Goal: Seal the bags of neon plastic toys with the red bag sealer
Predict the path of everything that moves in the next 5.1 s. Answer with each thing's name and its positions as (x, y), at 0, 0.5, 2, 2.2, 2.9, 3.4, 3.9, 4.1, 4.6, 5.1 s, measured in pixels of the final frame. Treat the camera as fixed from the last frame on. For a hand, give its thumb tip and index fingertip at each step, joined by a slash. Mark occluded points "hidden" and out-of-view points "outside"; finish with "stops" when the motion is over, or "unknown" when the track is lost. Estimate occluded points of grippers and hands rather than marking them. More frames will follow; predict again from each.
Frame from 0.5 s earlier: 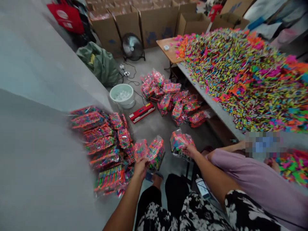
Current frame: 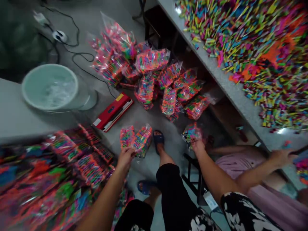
clear bag of neon toys: (127, 139) (131, 125) (130, 131) (131, 129) (129, 128) (132, 128) (130, 127) (129, 128) (124, 130) (127, 128)
clear bag of neon toys: (143, 140) (146, 132) (142, 145) stops
clear bag of neon toys: (192, 134) (182, 128) hidden hidden hidden hidden hidden hidden hidden hidden
clear bag of neon toys: (196, 137) (187, 129) hidden hidden hidden hidden hidden hidden hidden hidden
left hand: (135, 148)/(131, 148) (136, 139)/(133, 140) (118, 127)/(118, 126) (114, 125)/(116, 126) (110, 129)/(109, 129) (119, 123)/(120, 124) (115, 128)/(115, 129) (116, 132)/(117, 132) (117, 142)/(119, 142) (127, 135)/(123, 129)
right hand: (194, 135)/(194, 137) (170, 130)/(171, 131) (121, 116)/(126, 120) (123, 114)/(126, 117) (125, 113)/(126, 113) (127, 112)/(128, 112) (126, 110)/(129, 111) (127, 111)/(129, 112) (131, 117)/(134, 118) (133, 113)/(134, 114)

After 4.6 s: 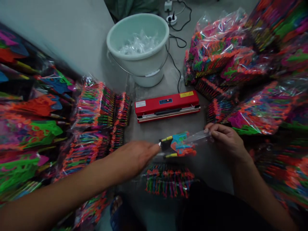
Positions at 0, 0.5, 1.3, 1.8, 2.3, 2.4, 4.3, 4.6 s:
clear bag of neon toys: (178, 145) (181, 142) (176, 141) (174, 134) stops
left hand: (150, 157)/(153, 158) (169, 153)/(170, 136) (159, 122)/(159, 122) (153, 117)/(152, 117) (154, 118)/(153, 120) (153, 118)/(153, 120) (151, 115)/(148, 115) (152, 114)/(149, 114)
right hand: (211, 132)/(212, 137) (217, 126)/(214, 128) (182, 115)/(184, 117) (183, 112)/(182, 113) (180, 114)/(182, 116) (180, 114)/(182, 115) (169, 110)/(171, 112) (169, 110)/(171, 112)

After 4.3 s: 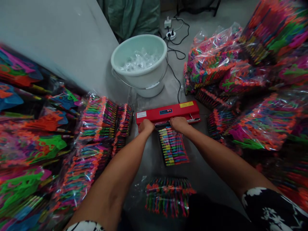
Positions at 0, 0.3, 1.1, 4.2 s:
left hand: (152, 125)/(150, 125) (153, 124)/(150, 125) (167, 110)/(167, 113) outside/(123, 196)
right hand: (169, 121)/(172, 122) (169, 121)/(172, 123) (170, 121)/(172, 123) (190, 206)/(181, 194)

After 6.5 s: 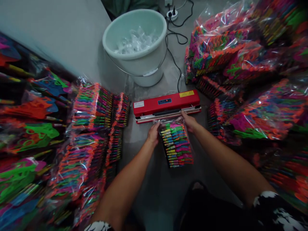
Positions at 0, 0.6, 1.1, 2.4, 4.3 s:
clear bag of neon toys: (176, 144) (176, 142) (175, 137) (174, 139) (174, 140)
left hand: (161, 121)/(162, 124) (153, 120)/(155, 121) (153, 118)/(153, 120) (150, 117)/(148, 117) (164, 104)/(162, 104)

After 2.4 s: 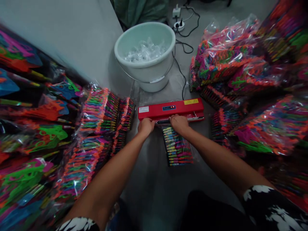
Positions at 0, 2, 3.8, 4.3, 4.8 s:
red bag sealer: (171, 112) (171, 111) (157, 126) stops
left hand: (155, 122)/(153, 122) (170, 110)/(168, 111) outside outside unknown

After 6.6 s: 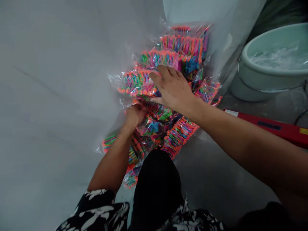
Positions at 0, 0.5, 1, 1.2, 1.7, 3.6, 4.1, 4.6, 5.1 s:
clear bag of neon toys: (159, 62) (159, 62) (159, 62) (159, 62) (151, 69) hidden hidden hidden hidden
clear bag of neon toys: (140, 83) (141, 89) (140, 94) (145, 88) (142, 93) hidden hidden hidden hidden
clear bag of neon toys: hidden hidden hidden hidden hidden outside outside outside (299, 169)
left hand: (146, 109)/(144, 113) (150, 109)/(145, 112) (131, 103)/(129, 101) (130, 87)/(122, 79) (131, 100)/(125, 85) (295, 190)/(288, 181) outside (296, 162)/(294, 160) (289, 162)/(287, 140)
right hand: (149, 99)/(151, 76) (150, 108)/(148, 78) (162, 109)/(157, 86) (173, 101)/(176, 85) (158, 85)/(170, 58) outside outside outside outside

